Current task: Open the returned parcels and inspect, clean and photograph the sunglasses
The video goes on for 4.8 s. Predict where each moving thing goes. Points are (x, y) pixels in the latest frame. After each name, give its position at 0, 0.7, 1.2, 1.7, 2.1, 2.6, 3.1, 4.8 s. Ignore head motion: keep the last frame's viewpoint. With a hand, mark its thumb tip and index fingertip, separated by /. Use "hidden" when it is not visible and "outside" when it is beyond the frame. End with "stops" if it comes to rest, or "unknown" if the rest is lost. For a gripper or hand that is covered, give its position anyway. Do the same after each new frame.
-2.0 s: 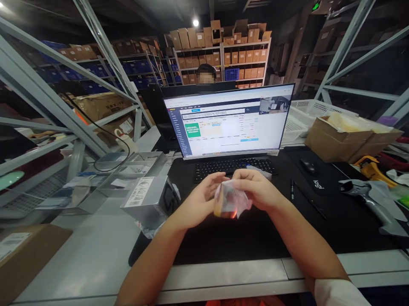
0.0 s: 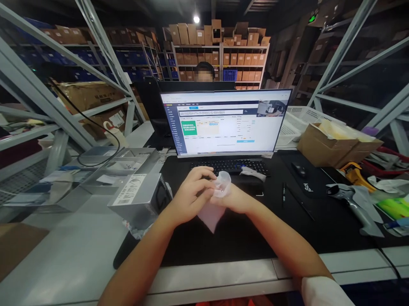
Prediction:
white translucent protective sleeve: (213, 207) (292, 184) (275, 178) (266, 218) (247, 211) (233, 201) (237, 213) (252, 201)
gray pouch with blue drawstring: (253, 173) (259, 176) (253, 144) (241, 189) (227, 180) (213, 182) (206, 185) hidden
left hand: (213, 189)/(217, 192) (254, 175)/(251, 175) (248, 115)/(238, 124) (221, 173)/(211, 163) (223, 178)/(222, 166) (222, 189)/(216, 186) (205, 179)/(209, 185) (233, 210)/(241, 194)
right hand: (209, 201)/(207, 194) (285, 156)/(280, 166) (269, 156)/(258, 155) (280, 182)/(263, 193) (236, 186)/(224, 188) (221, 199)/(227, 214) (229, 180)/(219, 186) (314, 167)/(286, 183)

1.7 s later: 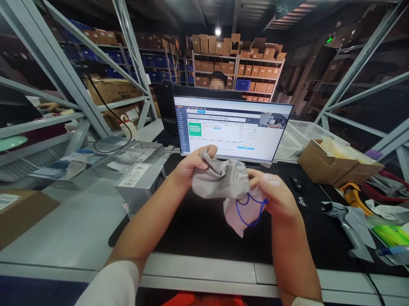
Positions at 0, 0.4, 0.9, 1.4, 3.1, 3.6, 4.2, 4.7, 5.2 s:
white translucent protective sleeve: (243, 211) (231, 207) (220, 196) (222, 208) (236, 198) (225, 194) (213, 191) (210, 181) (215, 190)
gray pouch with blue drawstring: (220, 179) (216, 175) (205, 177) (199, 178) hidden (209, 173) (207, 168) (199, 160) (165, 187)
left hand: (211, 168)/(205, 160) (215, 176)/(216, 166) (212, 185)/(209, 183) (199, 174)/(202, 181) (221, 206)/(230, 193) (220, 193)/(222, 177) (200, 183)/(211, 172) (195, 173)/(204, 162) (202, 185)/(216, 178)
right hand: (259, 183)/(244, 191) (224, 183)/(214, 184) (210, 193)/(214, 208) (220, 178)/(211, 182) (291, 173)/(266, 185) unknown

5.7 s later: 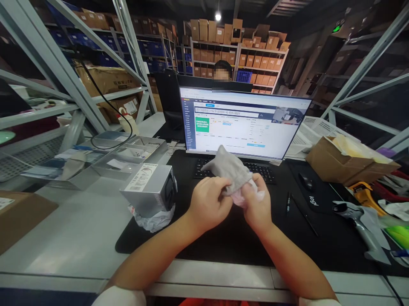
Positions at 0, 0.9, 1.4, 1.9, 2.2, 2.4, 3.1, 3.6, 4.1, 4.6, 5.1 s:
white translucent protective sleeve: (243, 196) (234, 190) (231, 186) hidden hidden hidden hidden hidden hidden hidden hidden
gray pouch with blue drawstring: (229, 169) (230, 172) (228, 173) (216, 179) (236, 233) (200, 212) (240, 253) (274, 230) (299, 219) (289, 225) (258, 226)
black glasses case: hidden hidden hidden (247, 193) (247, 193) (247, 193) (247, 193) (257, 187) (256, 171) (234, 243) (244, 248)
left hand: (223, 191)/(230, 184) (233, 186)/(233, 176) (235, 191)/(221, 182) (217, 184)/(216, 165) (178, 167)/(177, 156) (174, 163)/(164, 156) (259, 170)/(237, 168) (255, 178)/(254, 171) (246, 180)/(241, 175) (228, 256)/(228, 246) (227, 233)/(233, 207)
right hand: (247, 183)/(245, 185) (251, 183)/(243, 188) (238, 185)/(244, 198) (263, 195)/(264, 213) (262, 173)/(273, 191) (265, 181)/(282, 198) (268, 225)/(268, 198) (284, 220)/(290, 211) (320, 218)/(321, 218) (314, 230)/(315, 225) (278, 243)/(287, 236)

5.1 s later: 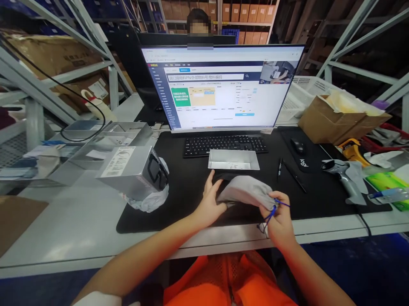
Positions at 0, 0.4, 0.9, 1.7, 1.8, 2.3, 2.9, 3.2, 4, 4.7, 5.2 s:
gray pouch with blue drawstring: (248, 192) (239, 196) (239, 198) (241, 205) (242, 204) (242, 205) (242, 204) (242, 204) hidden hidden hidden
black glasses case: (238, 212) (239, 215) (239, 214) (235, 218) (235, 217) (241, 216) (241, 209) (242, 208) (233, 197) (224, 197) (228, 200)
left hand: (221, 202)/(224, 179) (223, 207)/(225, 184) (223, 200)/(230, 191) (230, 204)/(237, 203) (229, 203)/(236, 203) (231, 211)/(239, 212) (226, 209)/(225, 215) (230, 223)/(229, 209) (209, 205)/(213, 188) (202, 196)/(198, 208) (232, 196)/(226, 207)
right hand: (267, 204)/(275, 196) (259, 206)/(249, 191) (250, 194)/(252, 203) (242, 229)/(234, 220) (255, 225)/(245, 221) (261, 227)/(243, 221) (266, 206)/(258, 199) (263, 201)/(258, 202) (242, 209)/(237, 179) (238, 211)/(228, 177) (220, 205)/(217, 188)

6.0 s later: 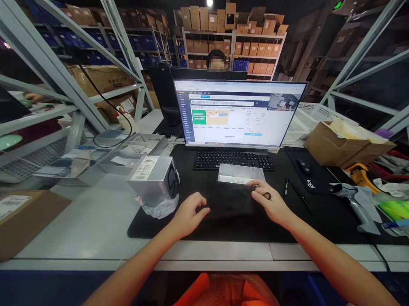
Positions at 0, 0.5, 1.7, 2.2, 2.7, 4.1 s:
black glasses case: (233, 207) (230, 205) (299, 165) (255, 181) (243, 182) (262, 183)
silver inner box tray: (241, 174) (241, 174) (243, 190) (243, 194) (243, 194) (246, 184)
silver box sleeve with sunglasses picture: (153, 178) (153, 178) (153, 178) (153, 178) (153, 178) (113, 164)
left hand: (208, 204)/(206, 206) (218, 211)/(225, 203) (225, 202)/(226, 205) (235, 177)/(229, 160) (223, 174)/(226, 170) (84, 167)/(93, 162)
right hand: (249, 190)/(256, 203) (230, 186)/(233, 197) (318, 175)/(310, 169) unknown

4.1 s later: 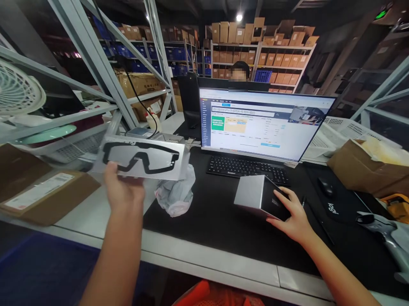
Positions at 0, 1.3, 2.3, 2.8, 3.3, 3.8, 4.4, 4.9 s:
black glasses case: (276, 199) (267, 216) hidden hidden hidden hidden hidden hidden
silver inner box tray: (259, 197) (267, 222) hidden hidden hidden hidden hidden hidden
silver box sleeve with sunglasses picture: (141, 159) (225, 183) (242, 186) (213, 178) (210, 175) (219, 176) (225, 184) (249, 192)
left hand: (119, 159)/(126, 155) (210, 177)/(203, 173) (228, 211)/(224, 181) (212, 185)/(229, 190) (202, 181)/(225, 186) (208, 177)/(221, 183) (222, 189)/(228, 194) (230, 213)/(228, 188)
right hand: (266, 215)/(271, 190) (287, 227)/(280, 209) (349, 234)/(343, 229) (311, 205)/(307, 203) (327, 195)/(324, 197) (321, 198)/(320, 198) (251, 210)/(249, 193) (265, 204)/(252, 208)

